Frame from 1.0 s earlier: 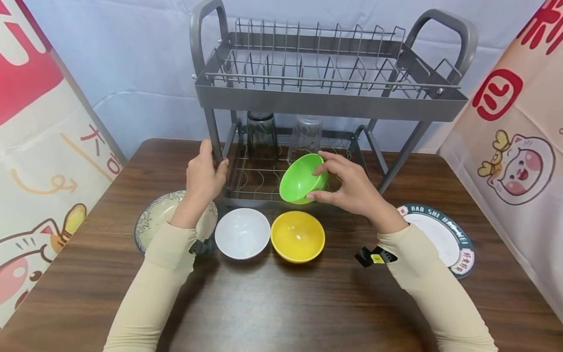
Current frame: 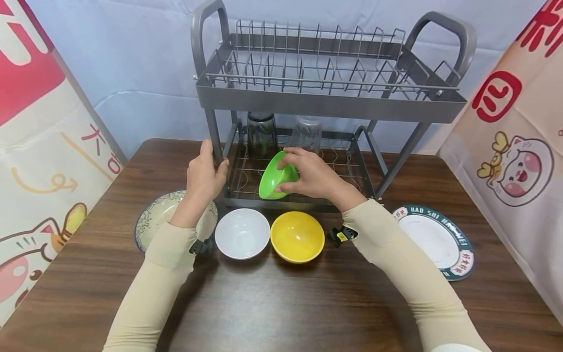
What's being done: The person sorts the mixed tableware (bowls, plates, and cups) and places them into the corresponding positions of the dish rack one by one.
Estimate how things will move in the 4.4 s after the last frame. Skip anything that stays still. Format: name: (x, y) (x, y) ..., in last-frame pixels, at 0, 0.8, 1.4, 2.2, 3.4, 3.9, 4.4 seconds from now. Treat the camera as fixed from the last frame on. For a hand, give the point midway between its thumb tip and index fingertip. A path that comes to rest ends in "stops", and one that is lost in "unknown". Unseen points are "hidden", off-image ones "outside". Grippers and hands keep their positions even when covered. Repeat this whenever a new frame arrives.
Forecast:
green bowl: (277, 176) (260, 176) (255, 177) (249, 177) (246, 182) stops
right hand: (285, 180) (267, 174) (267, 171) (262, 176) (249, 176) stops

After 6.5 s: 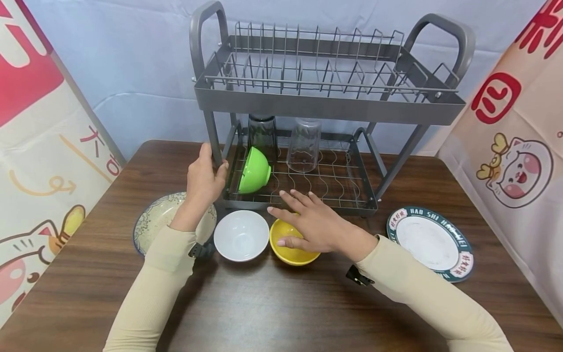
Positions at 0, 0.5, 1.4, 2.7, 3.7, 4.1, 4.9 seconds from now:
yellow bowl: (290, 242) (290, 242) (295, 239) (300, 243) (298, 214) (294, 195) (281, 187)
right hand: (280, 226) (294, 244) (311, 267) (314, 256) (313, 226) (309, 204) (289, 183)

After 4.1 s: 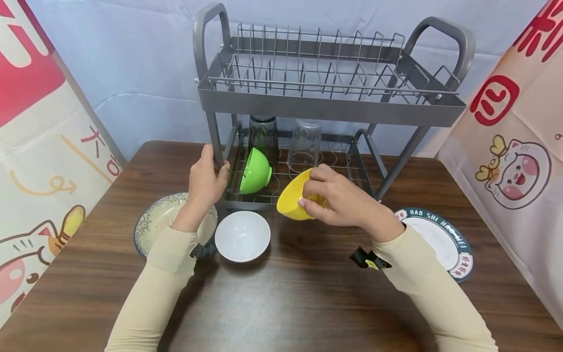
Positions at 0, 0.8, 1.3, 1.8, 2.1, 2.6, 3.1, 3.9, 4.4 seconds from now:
yellow bowl: (296, 196) (282, 188) (278, 185) (270, 178) (275, 153) (271, 155) (270, 153) (273, 159) (274, 172)
right hand: (311, 204) (291, 183) (284, 183) (277, 185) (270, 186) (264, 187) (263, 187) (261, 192) (253, 210)

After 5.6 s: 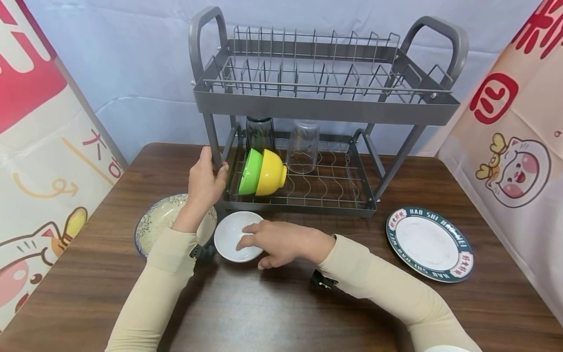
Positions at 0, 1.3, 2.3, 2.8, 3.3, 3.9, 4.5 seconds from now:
white bowl: (238, 237) (240, 236) (257, 224) (273, 221) (293, 209) (304, 191) (301, 180)
right hand: (257, 257) (269, 250) (285, 243) (296, 238) (313, 223) (318, 201) (311, 193)

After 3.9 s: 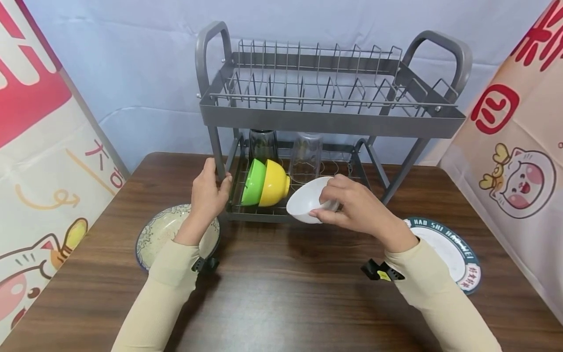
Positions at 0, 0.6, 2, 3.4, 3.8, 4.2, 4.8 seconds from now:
white bowl: (310, 200) (306, 189) (289, 190) (289, 169) (289, 169) (292, 172) (293, 184)
right hand: (323, 211) (315, 202) (293, 199) (285, 202) (286, 203) (283, 208) (299, 214)

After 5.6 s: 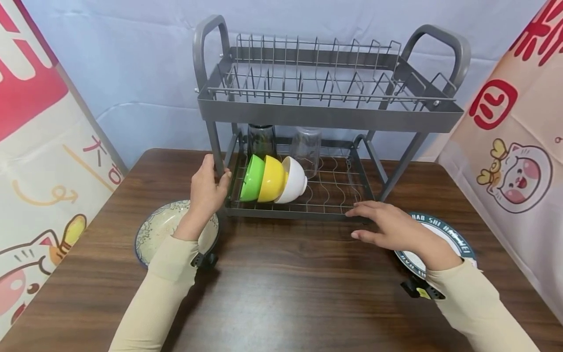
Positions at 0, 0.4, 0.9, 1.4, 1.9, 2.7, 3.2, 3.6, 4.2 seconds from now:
right hand: (356, 225) (373, 225) (394, 232) (423, 236) (449, 243) (458, 245) (468, 243) (473, 241) (474, 236)

